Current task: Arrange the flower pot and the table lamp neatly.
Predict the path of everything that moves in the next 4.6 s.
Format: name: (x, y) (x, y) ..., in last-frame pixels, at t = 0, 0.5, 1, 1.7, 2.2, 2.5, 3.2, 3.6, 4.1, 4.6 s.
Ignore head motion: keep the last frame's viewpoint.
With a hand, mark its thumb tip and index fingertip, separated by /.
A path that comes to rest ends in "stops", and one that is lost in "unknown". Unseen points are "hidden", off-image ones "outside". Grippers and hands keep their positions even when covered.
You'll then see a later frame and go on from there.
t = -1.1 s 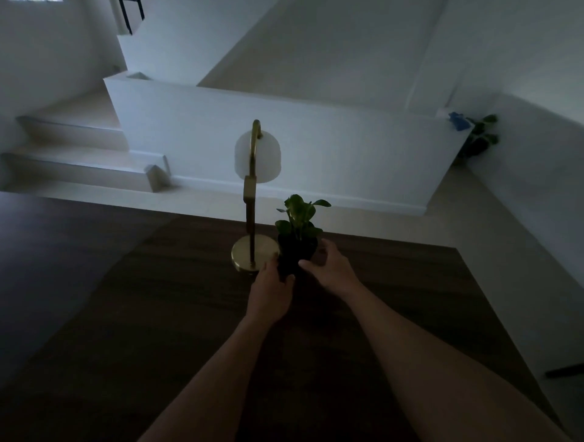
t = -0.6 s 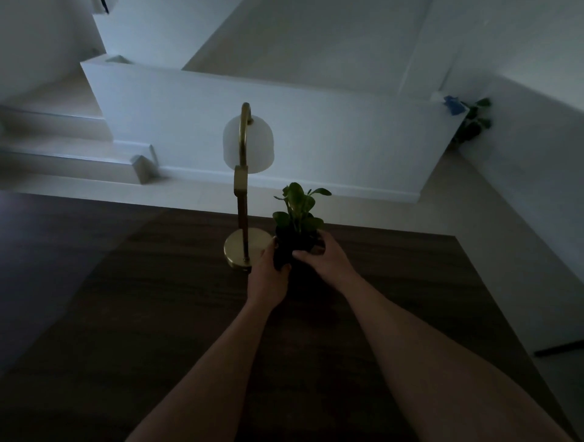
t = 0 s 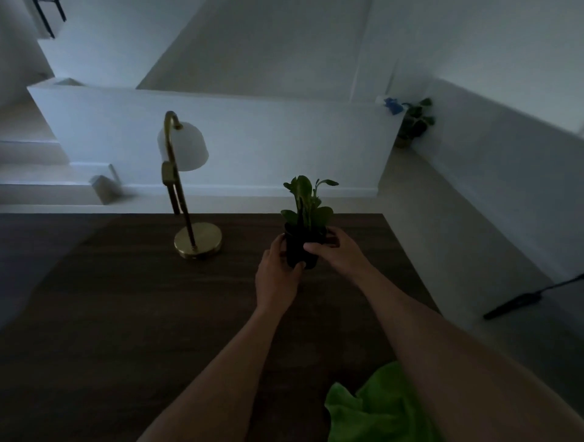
small plant in black pot: (305, 228) (354, 281) (353, 306) (351, 292) stops
brass table lamp with white shade: (180, 187) (180, 187) (180, 187) (180, 187) (180, 187) (181, 183) (183, 178) (216, 196) (281, 252) (293, 282)
left hand: (300, 264)/(282, 233) (352, 325)/(326, 289) (347, 341)/(328, 309) (277, 317)/(275, 318) (179, 276)/(170, 266) (186, 262)/(170, 248) (210, 261)/(175, 251) (235, 279)/(196, 267) (289, 341)/(240, 324) (305, 360)/(255, 345)
right hand: (301, 245)/(315, 231) (356, 306)/(364, 286) (355, 334)/(368, 301) (319, 334)/(340, 361) (203, 243)/(207, 243) (178, 223)/(188, 212) (179, 221)/(180, 218) (208, 239)/(211, 235) (268, 299)/(265, 296) (285, 324)/(282, 316)

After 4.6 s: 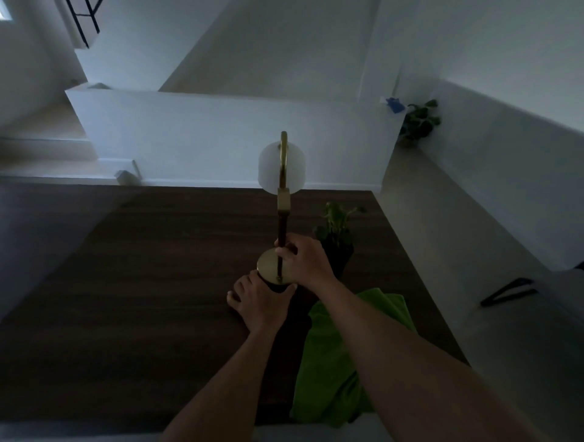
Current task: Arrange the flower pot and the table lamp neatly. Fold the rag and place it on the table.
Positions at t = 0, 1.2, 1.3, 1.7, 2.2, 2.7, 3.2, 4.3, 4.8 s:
green rag: (339, 360) (339, 360) (339, 360) (355, 349) (408, 309) (442, 321) (415, 301) (426, 264) (400, 316)
left hand: (294, 283)/(256, 274) (321, 298)/(323, 293) (321, 304)/(325, 295) (308, 303)/(304, 302) (345, 224)/(341, 229) (497, 204)/(482, 214) (451, 201)/(448, 209) (429, 198)/(429, 192) (404, 344)/(410, 339)
right hand: (278, 246)/(276, 244) (410, 286)/(408, 287) (404, 297)/(405, 291) (417, 295)/(418, 299) (526, 254)/(523, 257) (497, 196)/(488, 202) (458, 228)/(447, 205) (512, 215)/(503, 222) (479, 351)/(468, 350)

